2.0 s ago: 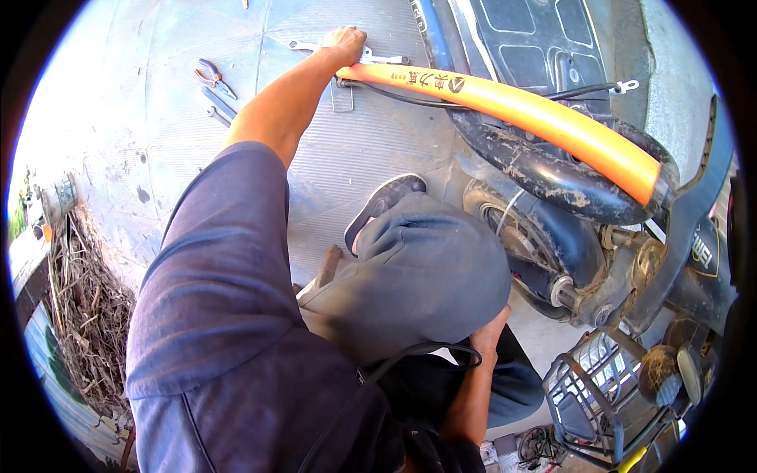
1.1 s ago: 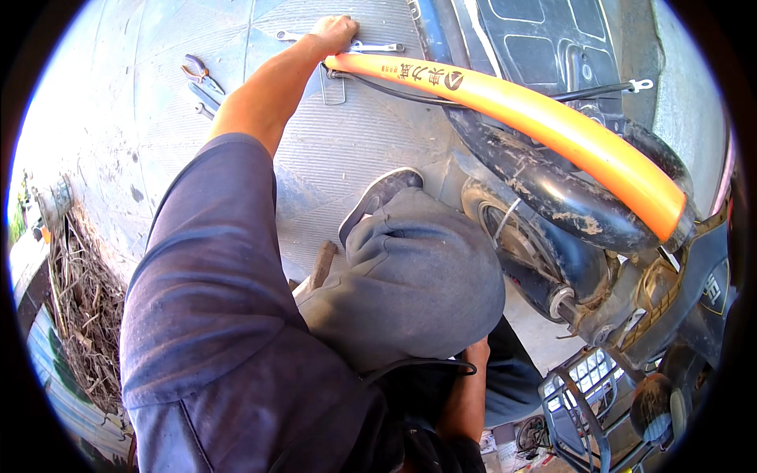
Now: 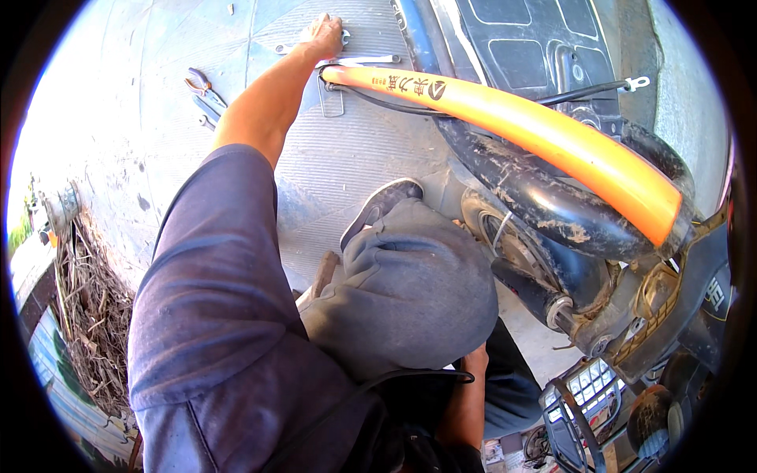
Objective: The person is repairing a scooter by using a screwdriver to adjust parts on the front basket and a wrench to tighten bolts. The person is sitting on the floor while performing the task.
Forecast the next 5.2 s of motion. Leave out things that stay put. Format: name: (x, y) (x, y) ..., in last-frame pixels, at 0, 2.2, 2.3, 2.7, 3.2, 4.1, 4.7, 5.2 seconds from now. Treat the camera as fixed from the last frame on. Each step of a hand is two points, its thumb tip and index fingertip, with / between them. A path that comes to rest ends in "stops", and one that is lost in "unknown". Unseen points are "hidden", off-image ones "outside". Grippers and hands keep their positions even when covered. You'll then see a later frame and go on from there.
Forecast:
flat silver multi-hole wrench: (344, 38) (562, 471) (572, 467) (610, 426) (611, 415) (619, 419) (619, 413) (590, 446)
left hand: (335, 36)/(334, 26) (507, 460)/(508, 454) (505, 455)/(506, 449) (480, 416)/(484, 413) (482, 416)/(485, 414) (490, 415)/(494, 414) (492, 414)/(495, 413) (508, 449)/(524, 447)
right hand: (455, 297)/(456, 278) outside outside (615, 444)/(619, 434) (617, 433)/(621, 424) (619, 433)/(627, 425) (618, 425)/(627, 421) outside/(612, 461)

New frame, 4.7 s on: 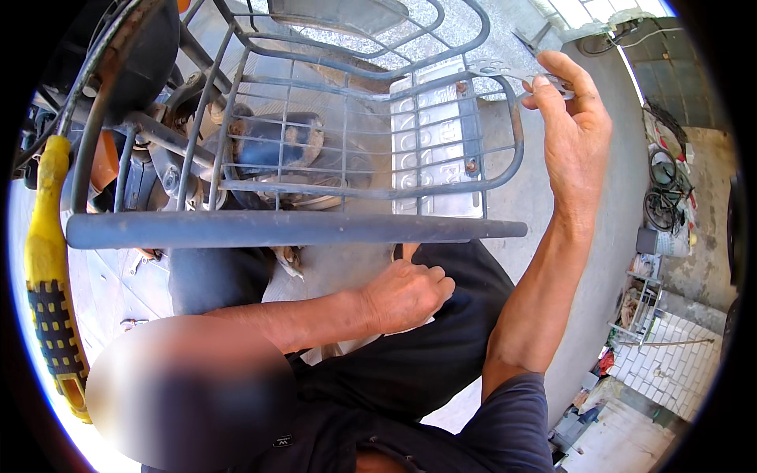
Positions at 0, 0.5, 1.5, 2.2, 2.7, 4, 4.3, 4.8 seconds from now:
flat silver multi-hole wrench: (518, 74) (565, 149) (551, 255) (519, 93) (512, 87) (501, 100) (500, 100) (506, 93)
left hand: (436, 296)/(431, 293) (477, 310)/(485, 286) (489, 291)/(489, 328) (461, 339)/(454, 320) (462, 333)/(453, 319) (460, 339)/(443, 326) (467, 317)/(464, 302) (466, 287)/(481, 263)
right hand: (538, 77)/(548, 56) (623, 180)/(625, 90) (583, 330)/(622, 161) (530, 109)/(543, 62) (521, 104)/(535, 59) (509, 124)/(522, 82) (508, 123)/(526, 85) (525, 107)/(537, 76)

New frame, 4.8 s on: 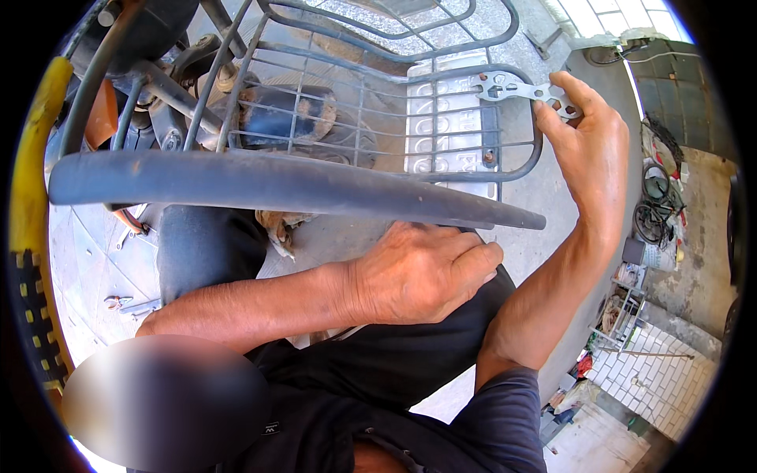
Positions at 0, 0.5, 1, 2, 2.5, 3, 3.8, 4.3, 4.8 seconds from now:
flat silver multi-hole wrench: (526, 91) (521, 94) (531, 86) (550, 72) (532, 77) (525, 78) (535, 85) (546, 80) (576, 94)
left hand: (474, 277)/(494, 254) (467, 273)/(484, 256) (626, 112)/(603, 85) (460, 33)/(447, 47) (450, 46)/(436, 57) (454, 50)/(445, 61) (450, 50)/(443, 60) (480, 52)/(478, 63) (540, 63)/(537, 62)
right hand: (545, 106)/(558, 79) (537, 109)/(549, 79) (536, 97)/(550, 61) (574, 80)/(578, 50) (557, 85)/(558, 57) (545, 84)/(553, 52) (564, 106)/(567, 70) (588, 118)/(593, 81) (598, 126)/(608, 94)

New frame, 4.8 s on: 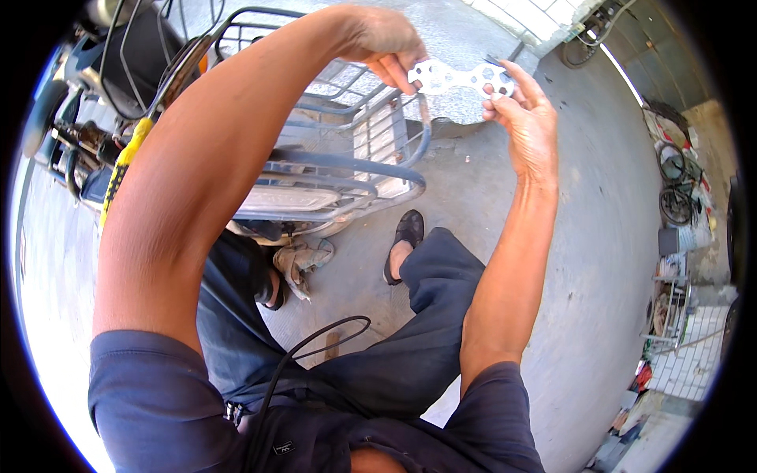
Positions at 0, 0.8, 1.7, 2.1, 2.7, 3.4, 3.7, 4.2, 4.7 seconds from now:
flat silver multi-hole wrench: (462, 79) (471, 56) (429, 74) (416, 84) (411, 88) (413, 80) (401, 90) stops
left hand: (412, 71)/(422, 72) (439, 70)/(435, 73) (395, 80)/(392, 94) (385, 99)/(383, 105) (387, 98)/(390, 108) (388, 98)/(383, 105) (387, 103)/(386, 107) (386, 104)/(386, 106) (399, 98)/(390, 101)
right hand: (495, 95)/(500, 65) (454, 67)/(446, 71) (453, 68)/(460, 57) (426, 84)/(436, 61) (417, 84)/(429, 64) (418, 74)/(424, 66) (406, 75)/(414, 65) (404, 75)/(415, 57) (405, 71)/(419, 46)

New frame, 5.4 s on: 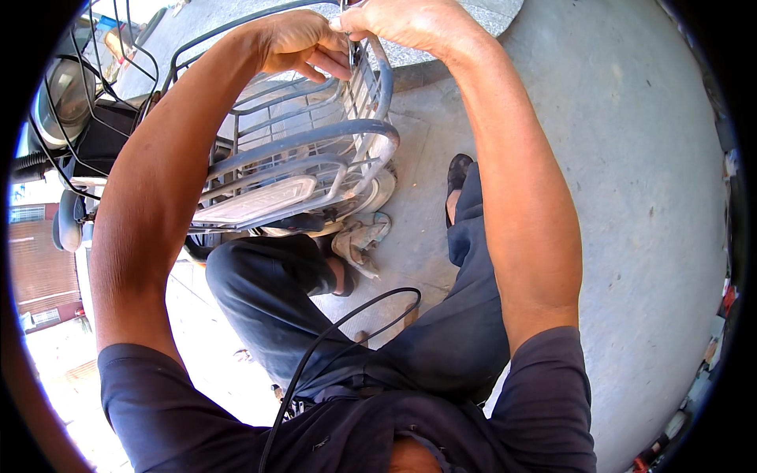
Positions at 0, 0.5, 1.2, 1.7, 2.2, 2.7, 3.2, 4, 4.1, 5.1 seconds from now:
left hand: (358, 43)/(350, 55) (354, 43)/(352, 56) (357, 38)/(354, 51) (352, 36)/(349, 51) (357, 33)/(351, 48) (354, 43)/(354, 56) (353, 44)/(353, 50) (352, 54)/(349, 52) (352, 55)/(348, 51) (344, 50)/(346, 49)
right hand: (347, 24)/(343, 6) (343, 22)/(346, 14) (344, 22)/(353, 11) (341, 13)/(347, 10) (345, 15)/(348, 12) (361, 1)/outside (335, 13)/(339, 11) (356, 4)/(355, 1) (356, 6)/(356, 3) (349, 13)/(363, 8)

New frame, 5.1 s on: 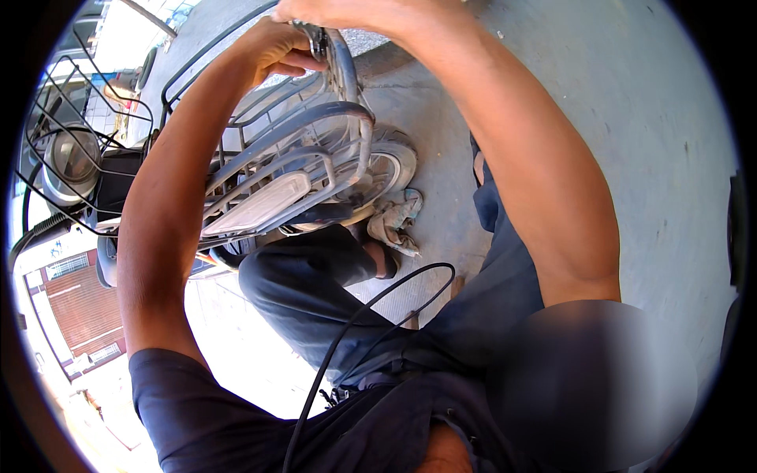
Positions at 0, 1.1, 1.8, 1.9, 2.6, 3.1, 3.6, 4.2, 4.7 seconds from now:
flat silver multi-hole wrench: (313, 38) hidden hidden hidden (311, 15) (299, 18) (315, 11) stops
left hand: (314, 40)/(319, 39) (321, 35)/(325, 38) (327, 50)/(333, 48) (327, 47)/(332, 46) (323, 46)/(330, 44) (321, 45)/(327, 40) (324, 43)/(327, 40) (315, 57)/(326, 51) (329, 63)/(339, 60)
right hand: (295, 6)/outside (290, 31)/(297, 19) (305, 28)/(314, 14) (306, 22)/(317, 9) (316, 23)/outside (290, 15)/outside (317, 13)/outside (326, 13)/outside outside

